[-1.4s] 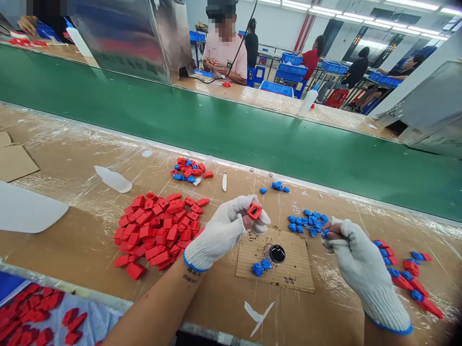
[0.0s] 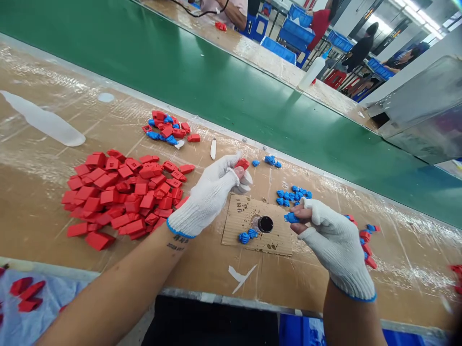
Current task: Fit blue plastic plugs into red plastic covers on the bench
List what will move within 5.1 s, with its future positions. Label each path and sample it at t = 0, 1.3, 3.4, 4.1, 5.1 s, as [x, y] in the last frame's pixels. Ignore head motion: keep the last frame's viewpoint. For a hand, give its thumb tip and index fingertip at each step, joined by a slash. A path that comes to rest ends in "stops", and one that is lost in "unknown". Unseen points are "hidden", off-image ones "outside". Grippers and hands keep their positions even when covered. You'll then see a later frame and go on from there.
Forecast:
red plastic cover: [243, 164] [262, 190] hidden hidden hidden
blue plastic plug: [292, 218] [306, 200] hidden hidden hidden
bunch of assembled red and blue pieces: [366, 243] [366, 243] [366, 243] [358, 230] [392, 224]
left hand: [247, 166]/[245, 172] [266, 197]/[262, 193] unknown
right hand: [292, 220]/[292, 219] [303, 205]/[318, 204] [349, 243]/[352, 243] [340, 233]/[354, 229] [391, 221]/[393, 222]

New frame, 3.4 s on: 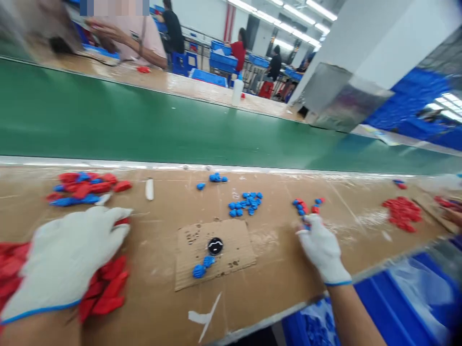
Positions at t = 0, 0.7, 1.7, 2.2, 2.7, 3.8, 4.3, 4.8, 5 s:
bunch of assembled red and blue pieces: [307, 208] [310, 210] [334, 193] [346, 200] stops
red plastic cover: hidden hidden hidden hidden [150, 208] [164, 211] [164, 210] [176, 224] [187, 234]
blue plastic plug: hidden hidden hidden hidden hidden [222, 244] [217, 237] [229, 218] [226, 228]
right hand: [302, 227]/[305, 226] [300, 218]/[309, 209] [331, 191]/[334, 191] [312, 198]/[305, 194] [266, 208]/[259, 206] [227, 239]/[231, 250] [224, 231]/[229, 242] [230, 219]/[224, 213] [226, 230]/[221, 223]

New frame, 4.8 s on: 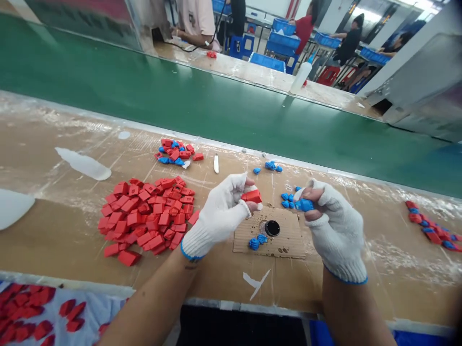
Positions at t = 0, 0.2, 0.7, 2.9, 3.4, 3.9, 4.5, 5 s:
red plastic cover: [252, 197] [255, 208] [256, 219] hidden hidden hidden [351, 220] [351, 220]
blue plastic plug: [305, 205] [306, 214] [297, 220] hidden hidden hidden [343, 219] [343, 219]
red plastic cover: hidden hidden hidden hidden [223, 174] [243, 192] [239, 192] [244, 196]
blue plastic plug: hidden hidden hidden hidden hidden [318, 217] [275, 228] [298, 206]
left hand: [258, 205]/[252, 189] [270, 217]/[268, 203] [283, 228]/[268, 225] unknown
right hand: [304, 206]/[302, 199] [301, 216]/[305, 207] [293, 225]/[297, 214] [323, 234]/[330, 245] [325, 203]/[320, 197] [313, 216]/[316, 218] [285, 224]/[287, 237] [296, 205]/[297, 215]

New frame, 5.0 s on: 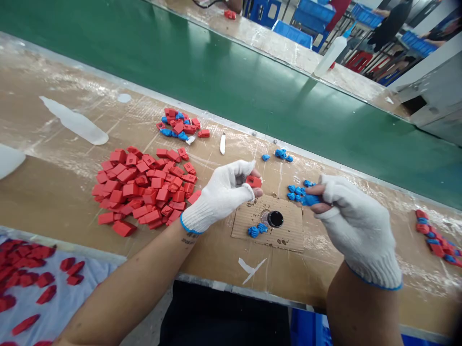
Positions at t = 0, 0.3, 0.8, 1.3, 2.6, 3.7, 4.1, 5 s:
red plastic cover: [253, 182] [277, 198] [282, 211] [294, 208] [343, 214] [349, 216] stops
blue plastic plug: [311, 200] [309, 207] [289, 215] [292, 212] hidden hidden hidden hidden
red plastic cover: hidden hidden hidden hidden hidden [233, 159] [234, 164] [257, 180]
blue plastic plug: hidden hidden hidden hidden hidden [296, 215] [282, 220] [312, 204]
left hand: [261, 192]/[255, 183] [278, 208]/[273, 205] [271, 208]/[272, 211] [277, 209]/[283, 216] [190, 166]/[195, 169] [229, 143]/[227, 149] [239, 149]/[226, 159] [262, 189]/[252, 175]
right hand: [308, 198]/[308, 209] [322, 215]/[309, 198] [294, 218]/[297, 226] [297, 210]/[305, 227] [332, 217]/[335, 217] [293, 217]/[292, 217] [291, 222]/[304, 231] [307, 207]/[308, 204]

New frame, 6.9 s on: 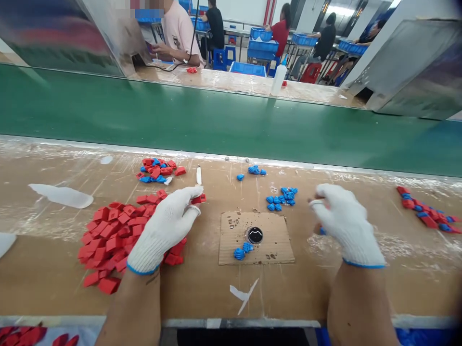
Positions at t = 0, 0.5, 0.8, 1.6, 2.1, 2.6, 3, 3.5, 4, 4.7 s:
red plastic cover: [315, 219] [323, 224] [327, 227] stops
red plastic cover: [199, 199] [227, 213] [229, 218] [236, 225] [244, 230] [324, 206] [303, 206] [324, 214] stops
blue plastic plug: hidden [280, 216] [260, 235] [260, 221] [250, 228] [333, 203] [329, 205] [325, 208] stops
red plastic cover: hidden hidden hidden hidden hidden hidden hidden [195, 220] [211, 201] [198, 192]
blue plastic plug: hidden hidden hidden hidden hidden hidden hidden hidden [285, 228] [267, 230]
left hand: [193, 205]/[200, 190] [226, 213]/[230, 206] [227, 217]/[237, 212] [241, 226]/[237, 228] [235, 229]/[239, 238] [226, 209]/[225, 210] [176, 229]/[188, 219] [188, 219]/[194, 216] [207, 196]/[211, 189] [198, 190]/[195, 189]
right hand: [314, 201]/[316, 204] [284, 219]/[291, 230] [272, 233]/[268, 244] [258, 223]/[261, 228] [250, 228]/[246, 242] [327, 206]/[312, 203] [293, 209]/[299, 209] [279, 212]/[274, 216] [280, 229]/[292, 239] [272, 230]/[273, 238]

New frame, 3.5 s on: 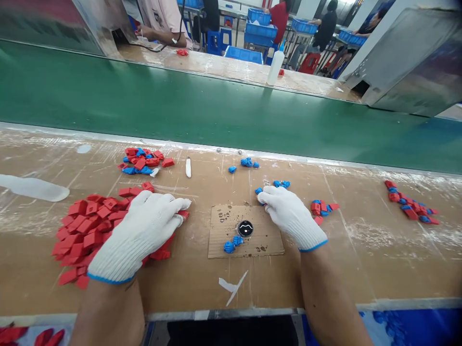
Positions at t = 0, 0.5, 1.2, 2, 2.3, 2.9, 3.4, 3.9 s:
red plastic cover: [183, 213] [199, 194] [185, 185] [208, 205] [229, 229] [233, 238] [323, 200] [297, 204]
blue plastic plug: hidden [275, 222] [256, 224] [261, 212] [246, 229] [240, 236] [337, 200] hidden
left hand: [175, 212]/[183, 210] [194, 189]/[199, 182] [185, 182]/[181, 182] [217, 210]/[206, 206] [237, 234]/[225, 230] [239, 242]/[227, 251] [199, 202]/[195, 199] [171, 218]/[174, 215]
right hand: [270, 206]/[265, 209] [269, 223]/[281, 233] [262, 224]/[262, 232] [260, 212]/[254, 217] [239, 236]/[235, 225] [235, 240]/[243, 255] [330, 204]/[312, 199] [296, 210]/[297, 209]

